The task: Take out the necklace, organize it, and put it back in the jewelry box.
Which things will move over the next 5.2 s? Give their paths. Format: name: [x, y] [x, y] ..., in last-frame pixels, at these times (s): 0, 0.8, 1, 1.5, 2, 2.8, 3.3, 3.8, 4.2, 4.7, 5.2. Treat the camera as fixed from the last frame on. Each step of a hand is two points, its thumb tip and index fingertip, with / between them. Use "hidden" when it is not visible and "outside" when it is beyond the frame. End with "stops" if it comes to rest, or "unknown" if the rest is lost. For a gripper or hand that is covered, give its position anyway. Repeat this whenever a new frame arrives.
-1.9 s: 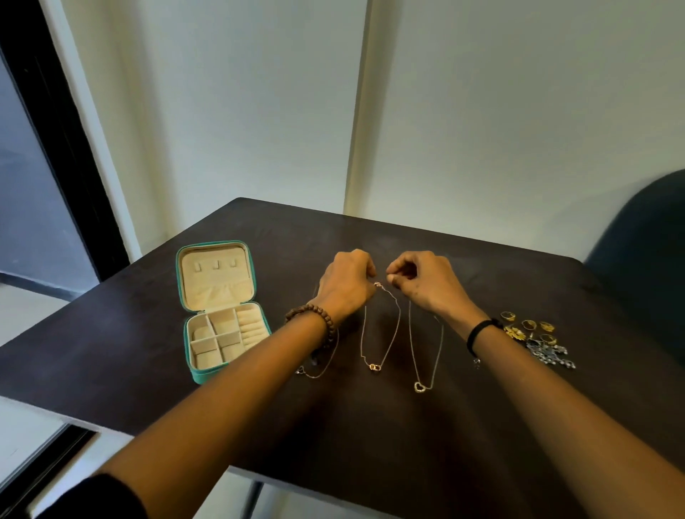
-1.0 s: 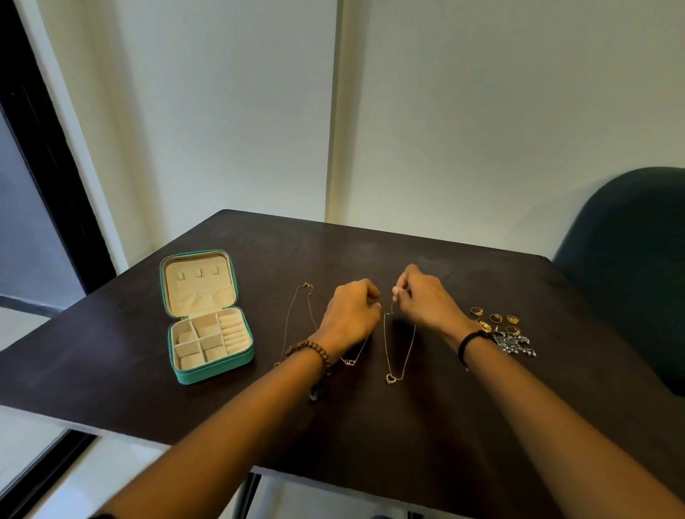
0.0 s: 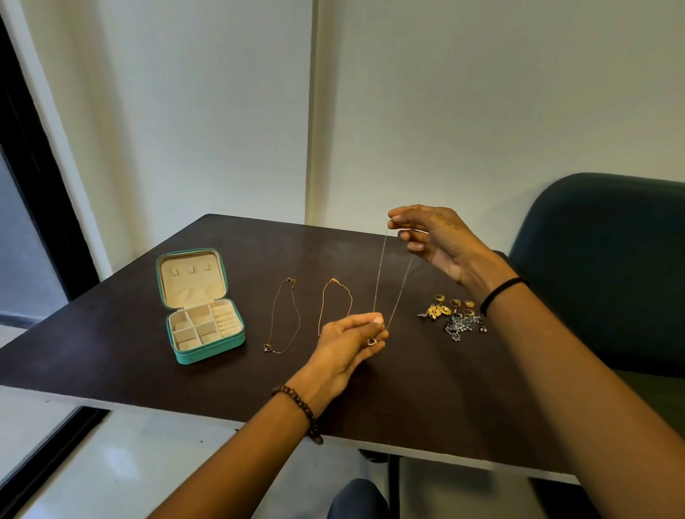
pale gold heart pendant necklace: [390, 287] [392, 303] [389, 314] [390, 324] [389, 324] [380, 332] stops
rose gold pendant necklace: [335, 304] [335, 304] [335, 304] [335, 304] [335, 304] [322, 302] [319, 305] [312, 302] [317, 294] [339, 289] [343, 300]
left hand: [382, 326]/[384, 319] [387, 345]/[386, 338] [392, 356]/[390, 352] [393, 360]/[399, 349] [393, 363]/[397, 354] [345, 327]/[342, 311] [342, 328]/[338, 318] [321, 313]/[313, 284] [336, 314]/[332, 297] [337, 338]/[341, 329] [339, 345]/[343, 333]
right hand: [396, 221]/[389, 219] [393, 257]/[389, 251] [389, 271]/[385, 270] [385, 290]/[381, 288] [385, 291]/[384, 287] [337, 281]/[341, 280] [337, 282]/[343, 276] [335, 255]/[325, 259] [333, 234]/[322, 239] [347, 223]/[345, 216] [354, 252]/[352, 250]

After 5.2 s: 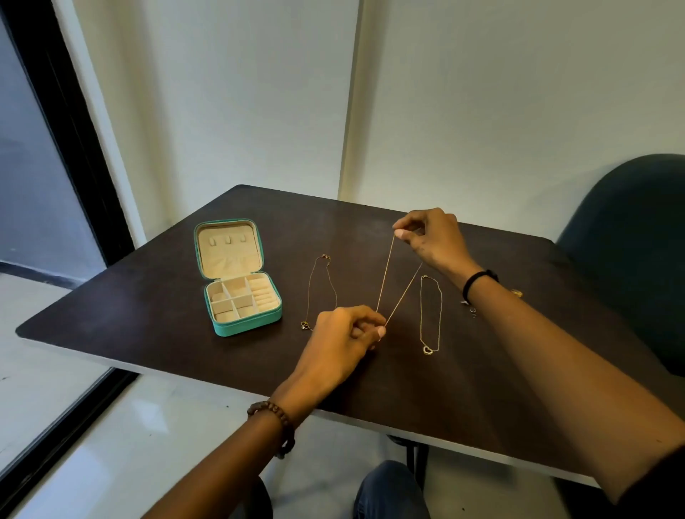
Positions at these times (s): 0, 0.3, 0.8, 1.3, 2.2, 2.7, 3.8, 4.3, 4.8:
rose gold pendant necklace: [397, 281] [391, 294] [386, 299] [383, 299] [383, 310] stops
thin dark gold pendant necklace: [321, 289] [321, 289] [321, 289] [321, 289] [319, 279] [318, 274] [330, 239] [338, 226] [344, 234]
left hand: [382, 327]/[385, 315] [390, 332]/[389, 323] [389, 337]/[389, 335] [390, 337]/[389, 335] [346, 306]/[342, 292] [344, 305]/[342, 292] [329, 247]/[337, 251] [326, 264]/[336, 272] [320, 296]/[328, 291]
right hand: [398, 231]/[395, 228] [384, 249]/[383, 247] [378, 263]/[375, 260] [378, 263]/[376, 259] [322, 256]/[327, 258] [329, 252]/[329, 248] [339, 172]/[323, 180] [342, 149]/[332, 154] [361, 154]/[353, 149]

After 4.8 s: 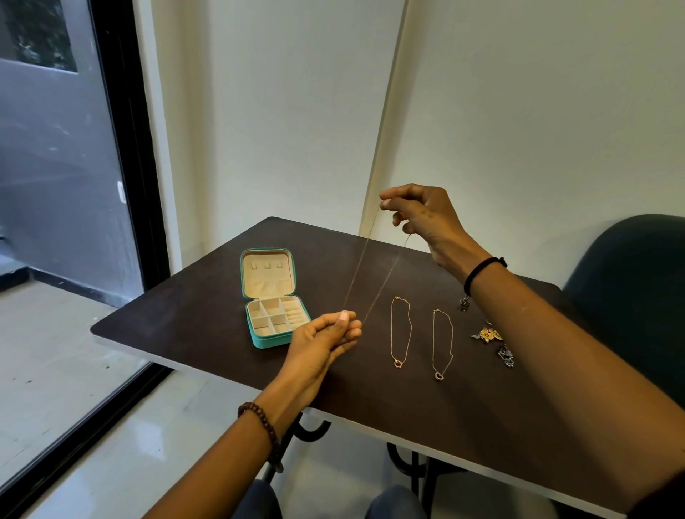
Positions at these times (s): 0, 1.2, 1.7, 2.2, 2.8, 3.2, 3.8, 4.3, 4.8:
thin dark gold pendant necklace: [374, 268] [377, 295] [364, 294] [358, 295] [385, 299] [373, 306] [384, 307] [383, 309] [352, 306]
left hand: [348, 319]/[354, 315] [378, 194]/[398, 202] [347, 185]/[355, 182] [357, 229]/[370, 239] [378, 232]/[392, 266] [399, 229]/[411, 276] [382, 230]/[386, 263] [389, 249]/[379, 270] [368, 255]/[358, 278]
right hand: [390, 203]/[383, 199] [379, 292]/[381, 283] [387, 312]/[387, 303] [383, 262]/[385, 252] [392, 253]/[392, 248] [399, 249]/[392, 251] [395, 260]/[389, 286] [399, 261]/[389, 282] [362, 268]/[355, 288]

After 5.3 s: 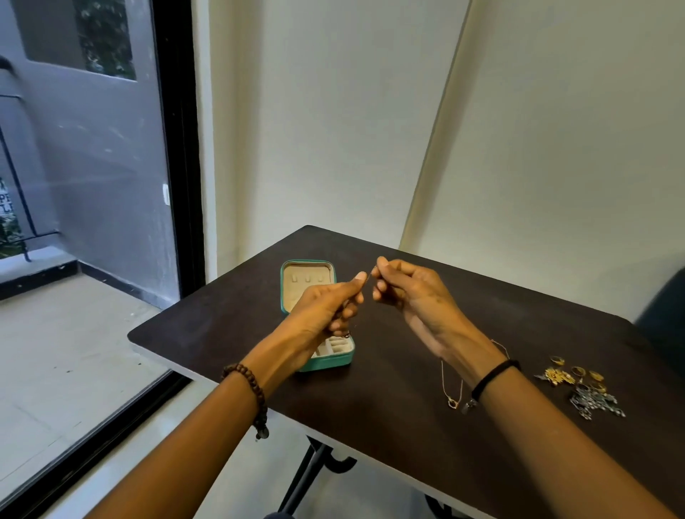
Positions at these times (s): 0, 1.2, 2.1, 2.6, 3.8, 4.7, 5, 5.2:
thin dark gold pendant necklace: [366, 289] [305, 281] [292, 292] [293, 294] [291, 295] [290, 300] stops
left hand: [366, 275]/[363, 302] [279, 274]/[291, 290] [280, 274]/[290, 275] [283, 276]/[290, 275] [281, 276]/[289, 275] [282, 281]/[271, 270] [312, 290]/[316, 281] [346, 287]/[352, 286]
right hand: [379, 261]/[369, 276] [309, 234]/[303, 248] [289, 254]/[293, 268] [289, 268]/[296, 264] [294, 281]/[303, 276] [309, 308]/[318, 303] [322, 314]/[331, 314] [348, 311]/[354, 316]

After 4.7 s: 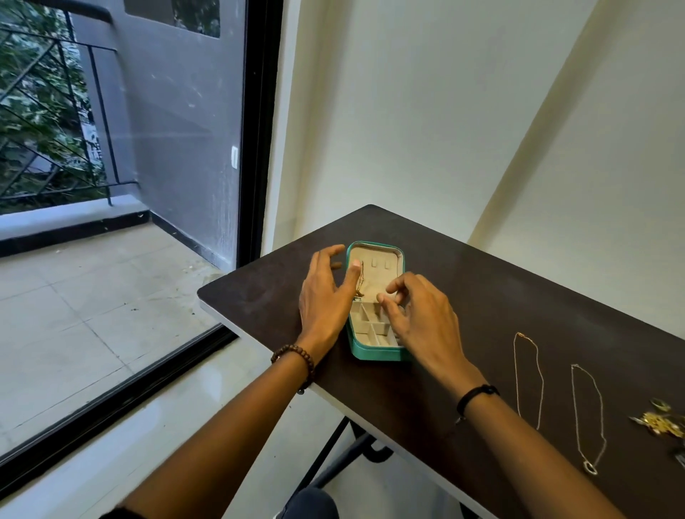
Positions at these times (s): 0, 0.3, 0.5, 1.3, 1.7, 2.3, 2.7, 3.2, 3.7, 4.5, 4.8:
rose gold pendant necklace: [529, 381] [529, 381] [529, 381] [523, 386] [523, 389] [541, 393] [575, 372] [621, 340] [569, 340] [577, 355] [561, 366]
left hand: [356, 262]/[344, 248] [388, 277]/[394, 268] [428, 281]/[435, 280] [532, 331]/[513, 330] [523, 329]/[521, 327] [530, 338]/[544, 337] [615, 278]/[607, 287] [668, 230]/[664, 236] [579, 233]/[576, 234] [586, 259]/[585, 288] [562, 256]/[560, 281]
right hand: [380, 295]/[390, 291] [395, 305]/[403, 306] [425, 306]/[431, 313] [537, 340]/[542, 341] [542, 341]/[551, 349] [556, 347]/[556, 342] [589, 338]/[581, 333] [566, 380]/[555, 371] [596, 368]/[582, 360] [588, 306]/[575, 316] [584, 311]/[580, 314]

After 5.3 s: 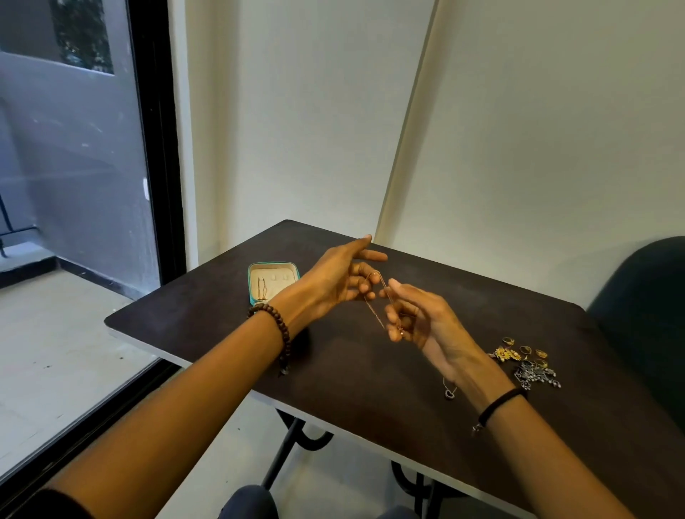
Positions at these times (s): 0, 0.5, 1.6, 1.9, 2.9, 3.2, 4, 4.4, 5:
rose gold pendant necklace: [384, 308] [369, 301] [279, 268] [278, 277] stops
left hand: [373, 237]/[388, 259] [371, 265]/[372, 284] [244, 266]/[241, 270] [254, 269]/[250, 271] [256, 272]/[256, 265] stops
right hand: [391, 279]/[376, 296] [387, 274]/[385, 287] [288, 232]/[285, 247] [274, 243]/[271, 258] [275, 256]/[283, 254] [278, 259]/[289, 255] [279, 252]/[287, 247] [282, 255]/[286, 249] [278, 288]/[292, 270]

